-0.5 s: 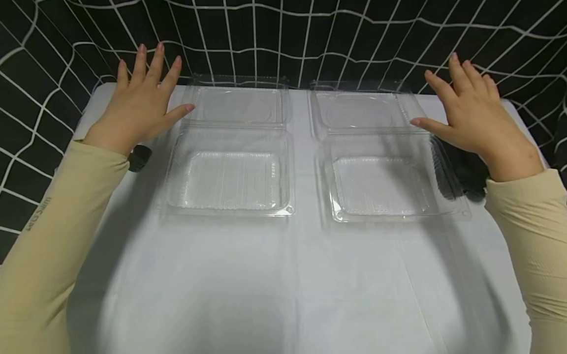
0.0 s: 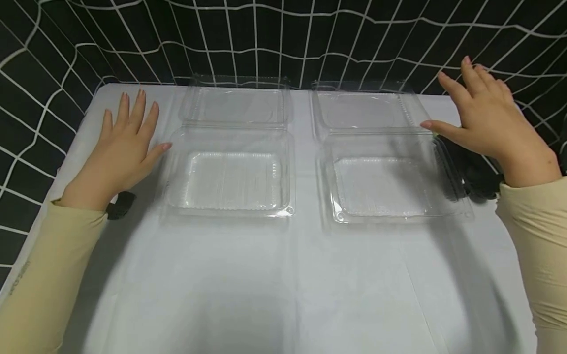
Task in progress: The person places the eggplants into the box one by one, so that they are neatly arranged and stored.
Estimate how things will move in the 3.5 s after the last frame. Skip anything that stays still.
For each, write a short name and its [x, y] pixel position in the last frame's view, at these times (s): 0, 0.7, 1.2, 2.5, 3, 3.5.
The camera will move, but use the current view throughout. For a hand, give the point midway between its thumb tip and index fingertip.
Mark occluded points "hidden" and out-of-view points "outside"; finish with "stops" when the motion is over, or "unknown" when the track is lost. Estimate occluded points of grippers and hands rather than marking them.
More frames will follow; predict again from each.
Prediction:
left hand: [186, 129] [187, 162] [192, 166] [190, 166] unknown
right hand: [434, 105] [477, 106] [516, 129] [510, 162] [514, 167] [513, 166]

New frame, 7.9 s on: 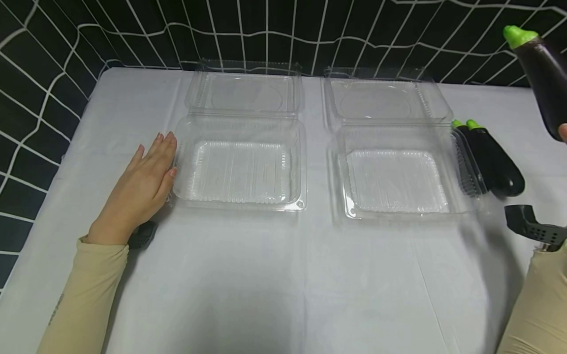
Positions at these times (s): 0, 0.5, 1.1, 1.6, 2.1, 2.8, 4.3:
dark purple eggplant: hidden hidden [512, 78] [473, 76] [443, 80] [410, 87] [334, 124]

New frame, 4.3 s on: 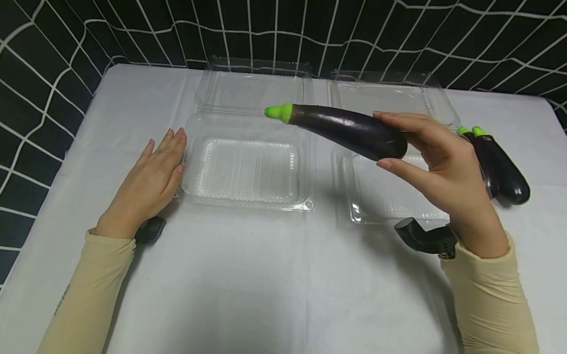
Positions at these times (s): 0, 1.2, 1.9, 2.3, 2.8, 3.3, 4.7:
dark purple eggplant: [344, 128] [293, 165] [283, 180] [282, 184] [271, 189] [266, 189] [256, 188]
right hand: [384, 145] [333, 174] [320, 183] [315, 187] [303, 189] [298, 188] [291, 187]

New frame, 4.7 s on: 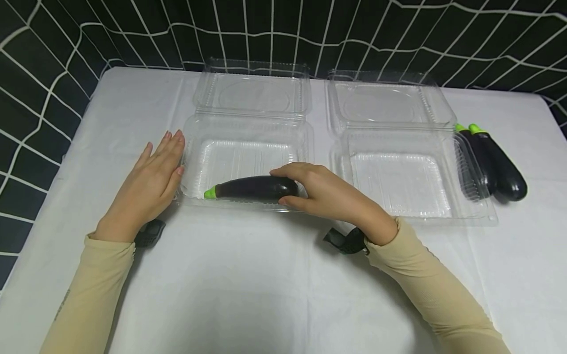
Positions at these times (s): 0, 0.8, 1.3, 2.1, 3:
right hand: [289, 187] [290, 187] [295, 182] [331, 170] [374, 161]

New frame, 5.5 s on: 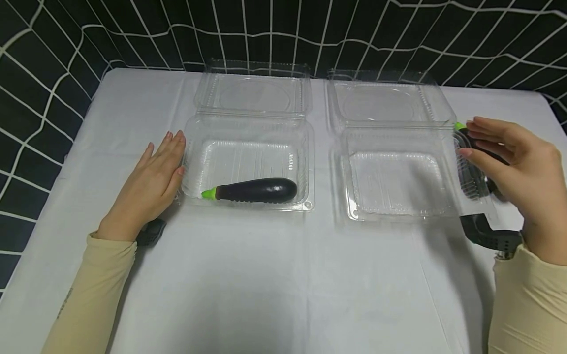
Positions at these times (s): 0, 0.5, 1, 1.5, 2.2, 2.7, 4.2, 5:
right hand: [461, 139] [474, 135] [484, 136] [493, 135] [511, 135] [515, 138] [511, 154] [507, 159]

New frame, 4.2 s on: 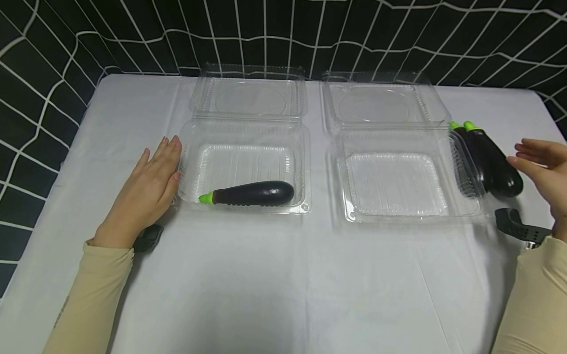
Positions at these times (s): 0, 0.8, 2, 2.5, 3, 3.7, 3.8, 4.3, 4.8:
dark purple eggplant: [495, 160] [495, 160] [496, 160] [500, 156] [511, 151] [521, 131] [520, 128] [511, 123] [508, 122]
right hand: [507, 152] [502, 157] [496, 163] [501, 161] [512, 157] [527, 142] [526, 140] [518, 133] [514, 133]

